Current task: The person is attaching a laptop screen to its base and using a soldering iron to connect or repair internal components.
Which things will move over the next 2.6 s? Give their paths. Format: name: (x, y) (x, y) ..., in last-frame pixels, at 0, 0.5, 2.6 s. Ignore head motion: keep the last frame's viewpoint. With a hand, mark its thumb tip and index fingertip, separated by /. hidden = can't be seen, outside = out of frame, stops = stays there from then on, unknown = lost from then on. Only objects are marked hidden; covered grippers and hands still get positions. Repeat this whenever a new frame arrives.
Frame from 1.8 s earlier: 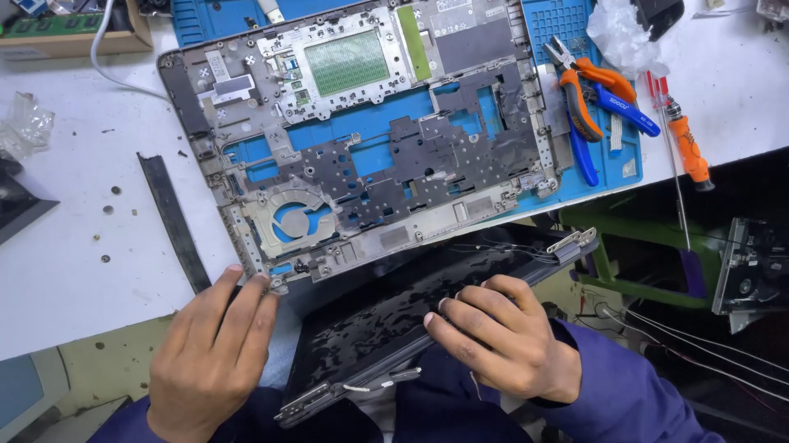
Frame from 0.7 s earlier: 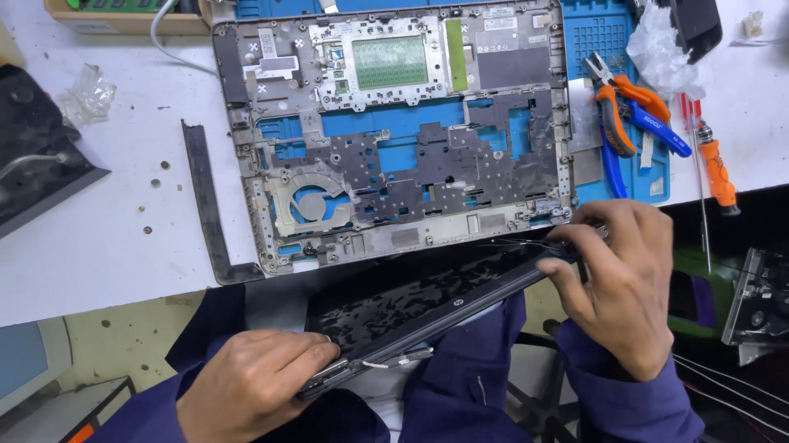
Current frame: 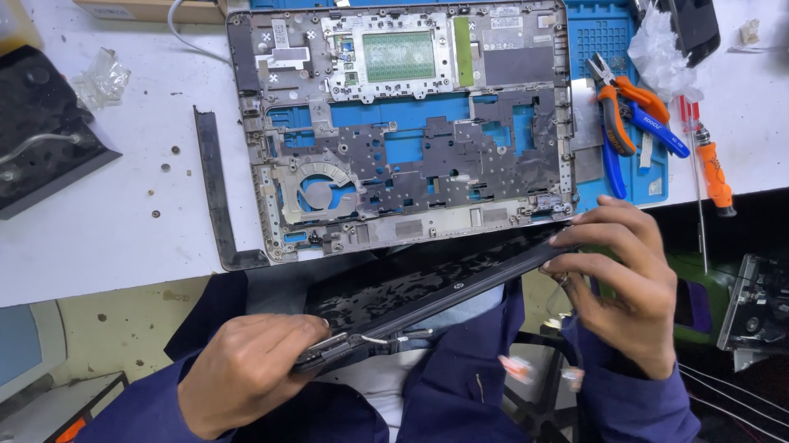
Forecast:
black laptop screen assembly: (434, 293) (431, 267) (459, 250)
left hand: (330, 347)/(324, 333) (287, 298)/(283, 289) (292, 255)/(301, 238)
right hand: (549, 257)/(549, 269) (544, 290)/(545, 272) (577, 266)/(580, 244)

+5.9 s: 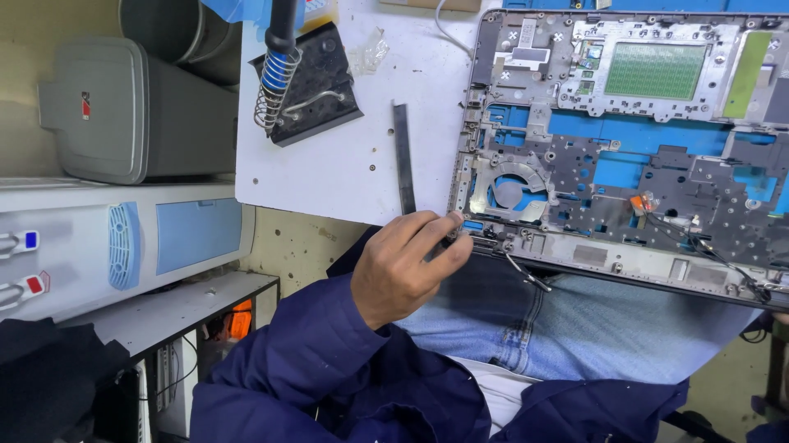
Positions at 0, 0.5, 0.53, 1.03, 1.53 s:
gray laptop base chassis: (641, 150) (641, 150) (640, 151) (663, 143) (665, 130)
black plastic hinge cover strip: (404, 166) (391, 169) (390, 169) (396, 162) (414, 152)
left hand: (456, 243)/(474, 233) (463, 244)/(482, 228) (463, 244)/(482, 227) (472, 232)/(483, 219) (476, 237)/(493, 221)

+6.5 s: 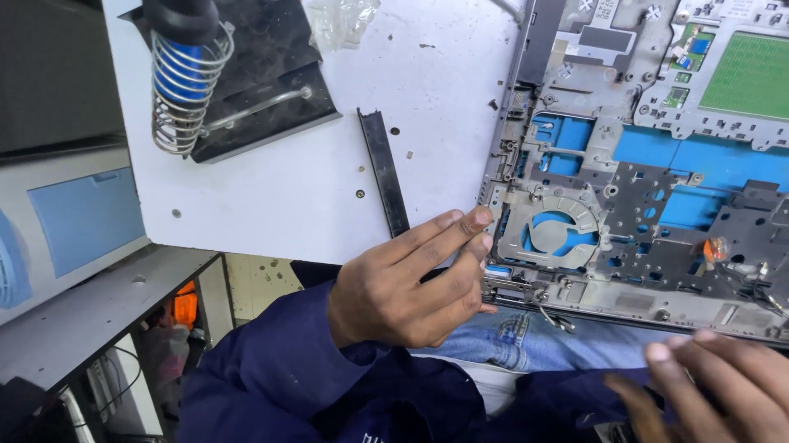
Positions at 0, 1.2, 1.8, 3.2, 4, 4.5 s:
black laptop screen assembly: (641, 325) (606, 325) (530, 286) (509, 296) (501, 268) (496, 270)
left hand: (505, 293)/(480, 274) (475, 279)/(468, 271) (469, 287)/(463, 269) (482, 251)/(478, 250) (467, 257)/(471, 252) (474, 265)/(481, 257)
right hand: (588, 366)/(626, 347) (503, 308)/(522, 299) (507, 323)/(531, 326) (537, 349)/(558, 338) (527, 308)/(542, 304) (523, 303)/(535, 312)

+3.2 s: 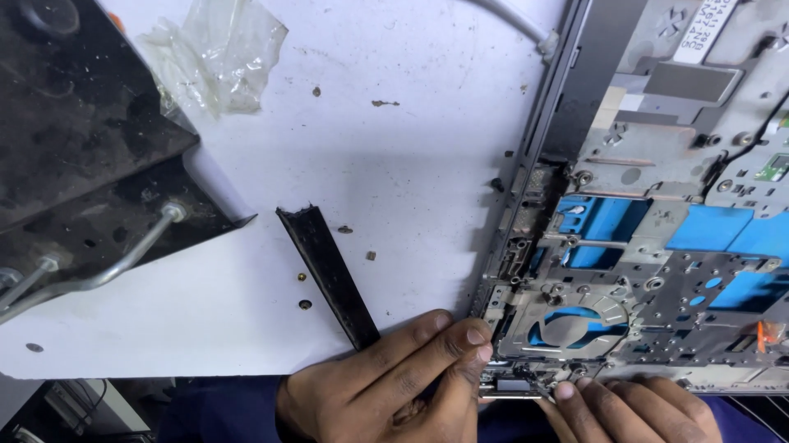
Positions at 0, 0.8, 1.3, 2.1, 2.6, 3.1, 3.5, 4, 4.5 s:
black laptop screen assembly: (524, 396) (518, 371) (514, 375) (638, 287) stops
black soldering iron stand with coil: (86, 160) (86, 160) (86, 160) (86, 160) (86, 160) (77, 211) (149, 256) (122, 291) (122, 291)
left hand: (495, 376)/(488, 367) (480, 411)/(480, 375) (492, 428)/(495, 389) outside/(475, 435) (482, 393)/(493, 380) (479, 379)/(495, 371) (484, 391)/(488, 396) (487, 391)/(495, 392) (486, 428)/(474, 425)
right hand: (542, 392)/(566, 387) (537, 377)/(558, 382) (533, 374)/(550, 393) outside unknown

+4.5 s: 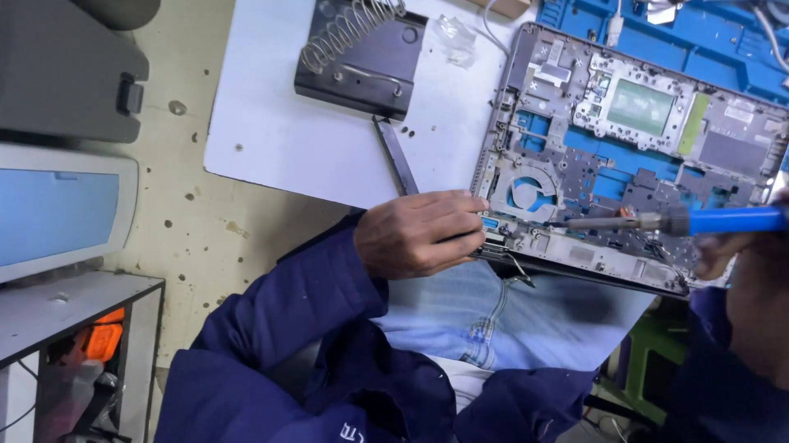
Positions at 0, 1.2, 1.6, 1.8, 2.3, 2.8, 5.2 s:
blue soldering iron: (678, 221) (607, 286) (580, 280) (576, 278) (583, 280) (617, 291) (643, 285)
left hand: (484, 246)/(477, 236) (469, 228)/(466, 231) (468, 228)/(462, 229) (466, 228)/(460, 230) (464, 228)/(457, 231) stops
right hand: outside/(774, 192) (668, 296)/(637, 303) (631, 306)/(614, 315) (630, 315)/(626, 310) (647, 319)/(644, 318) (684, 314)/(646, 299) (696, 290)/(673, 319)

